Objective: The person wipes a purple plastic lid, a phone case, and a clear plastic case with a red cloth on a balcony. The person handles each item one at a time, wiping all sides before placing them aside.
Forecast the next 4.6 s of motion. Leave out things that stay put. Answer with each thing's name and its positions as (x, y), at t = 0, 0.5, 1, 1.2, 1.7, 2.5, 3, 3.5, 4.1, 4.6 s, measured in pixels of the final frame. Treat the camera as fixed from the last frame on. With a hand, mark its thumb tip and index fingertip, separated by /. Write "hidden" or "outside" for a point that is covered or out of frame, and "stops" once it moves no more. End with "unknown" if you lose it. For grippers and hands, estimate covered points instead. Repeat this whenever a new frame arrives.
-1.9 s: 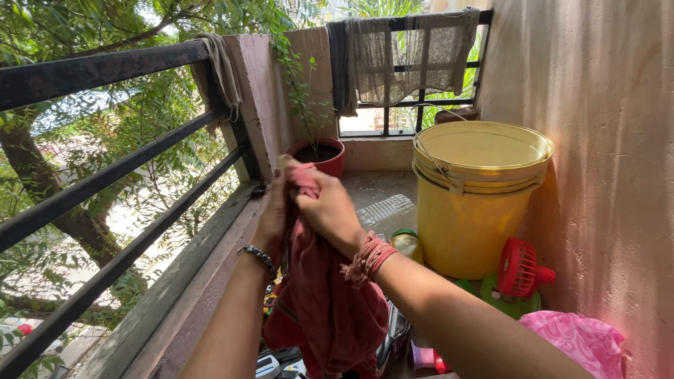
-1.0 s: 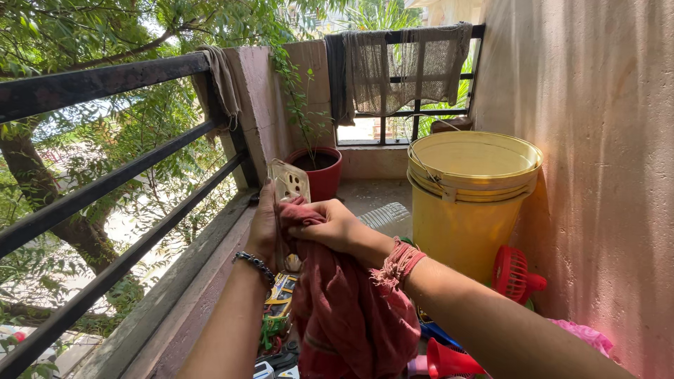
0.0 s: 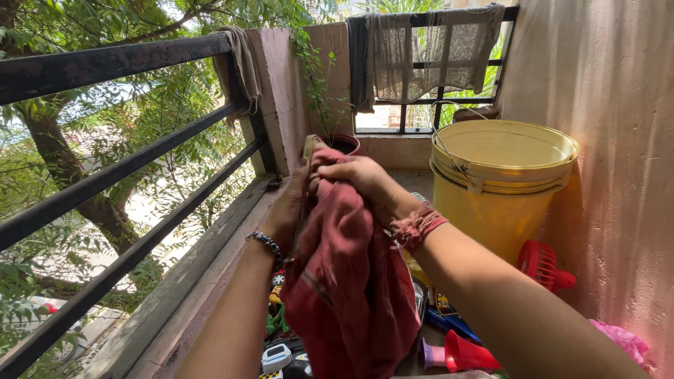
clear phone case: (307, 174) (293, 185) (281, 185) (286, 187) (290, 187) (285, 182) (324, 171) (334, 175) stops
red cloth: (348, 274) (364, 304) (363, 300) (363, 301) (364, 299) (360, 300) (354, 299) (378, 288) (379, 287) (390, 281)
left hand: (292, 162)/(322, 177) (277, 159)/(301, 172) (262, 156)/(290, 172) (268, 155)/(293, 167) (269, 155)/(296, 166) (262, 154)/(302, 166) (301, 166)/(322, 188) (315, 170)/(330, 173) (311, 170)/(328, 172) (304, 160)/(322, 169)
right hand: (321, 175)/(307, 170) (307, 246)/(295, 241) (304, 263)/(306, 246) (300, 266)/(301, 252) (312, 258)/(314, 244) (315, 246)/(315, 228) (315, 236)/(313, 218) (344, 215)/(340, 202) (344, 219)/(335, 205) (356, 212)/(353, 199)

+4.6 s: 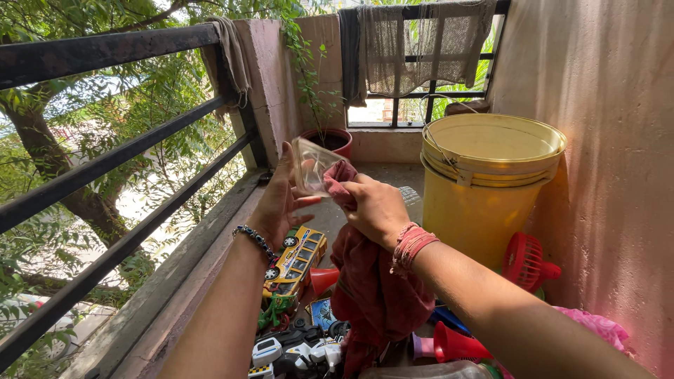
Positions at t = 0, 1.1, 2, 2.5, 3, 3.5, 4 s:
clear phone case: (316, 168) (276, 167) (279, 178) (277, 182) (271, 198) (288, 182) (285, 190)
red cloth: (377, 274) (351, 289) (332, 297) (324, 293) (350, 310) (322, 295) (347, 298)
left hand: (289, 153)/(309, 163) (280, 154)/(293, 153) (279, 160)/(294, 162) (273, 169)/(298, 180) (253, 161)/(279, 164) (286, 168)/(304, 173) (273, 167)/(301, 172)
right hand: (343, 206)/(340, 193) (306, 225)/(297, 213) (305, 235)/(295, 223) (295, 222)/(286, 209) (305, 263)/(290, 253) (302, 211)/(289, 198) (307, 242)/(290, 222)

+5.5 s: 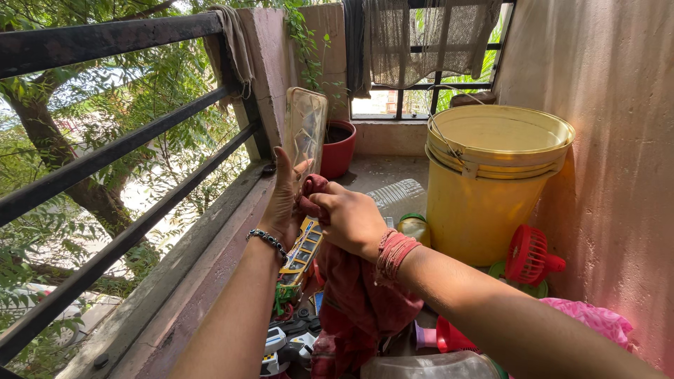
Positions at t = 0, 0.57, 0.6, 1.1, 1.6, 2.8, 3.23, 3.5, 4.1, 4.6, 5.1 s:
clear phone case: (304, 142) (306, 144) (306, 145) (314, 149) (308, 168) (296, 171) (262, 145) (270, 153) (279, 160) (296, 164) (297, 176)
red cloth: (360, 290) (367, 286) (368, 285) (369, 280) (329, 282) (378, 285) (337, 293) (360, 284) (351, 298) (368, 296) (373, 297)
left hand: (275, 152)/(312, 161) (276, 153)/(312, 165) (277, 153)/(313, 166) (289, 154)/(312, 171) (297, 153)/(308, 162) (302, 163)/(293, 163) (279, 150)/(296, 171) (283, 152)/(308, 192) (287, 159)/(300, 168) (297, 157)/(311, 174) (297, 169)/(314, 186)
right hand: (320, 223)/(310, 197) (320, 220)/(310, 203) (321, 221)/(311, 205) (317, 211)/(320, 205) (295, 202)/(294, 202) (328, 216)/(328, 208) (293, 235)/(289, 217) (312, 232)/(298, 214) (308, 248)/(293, 227) (322, 245)/(302, 232) (321, 250)/(314, 244)

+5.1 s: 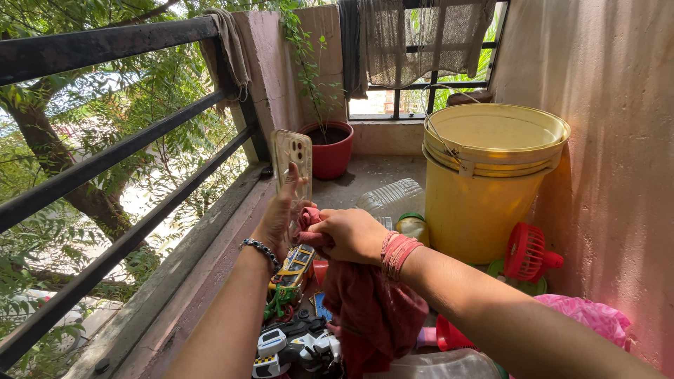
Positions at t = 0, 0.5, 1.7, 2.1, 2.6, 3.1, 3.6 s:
clear phone case: (293, 177) (280, 183) (290, 181) (312, 176) (325, 174) (304, 166) (307, 143)
red cloth: (371, 297) (359, 294) (358, 243) (341, 255) (369, 255) (326, 260) (345, 248)
left hand: (292, 169)/(310, 187) (268, 161)/(294, 184) (274, 164)/(276, 168) (304, 154)/(305, 150) (325, 146)/(343, 139) (279, 150)/(299, 148) (284, 128)/(307, 126)
right hand: (318, 250)/(310, 244) (325, 242)/(303, 229) (355, 146)/(361, 136) (310, 158)/(315, 136) (335, 122)/(335, 126) (298, 205)/(289, 163) (310, 190)/(300, 146)

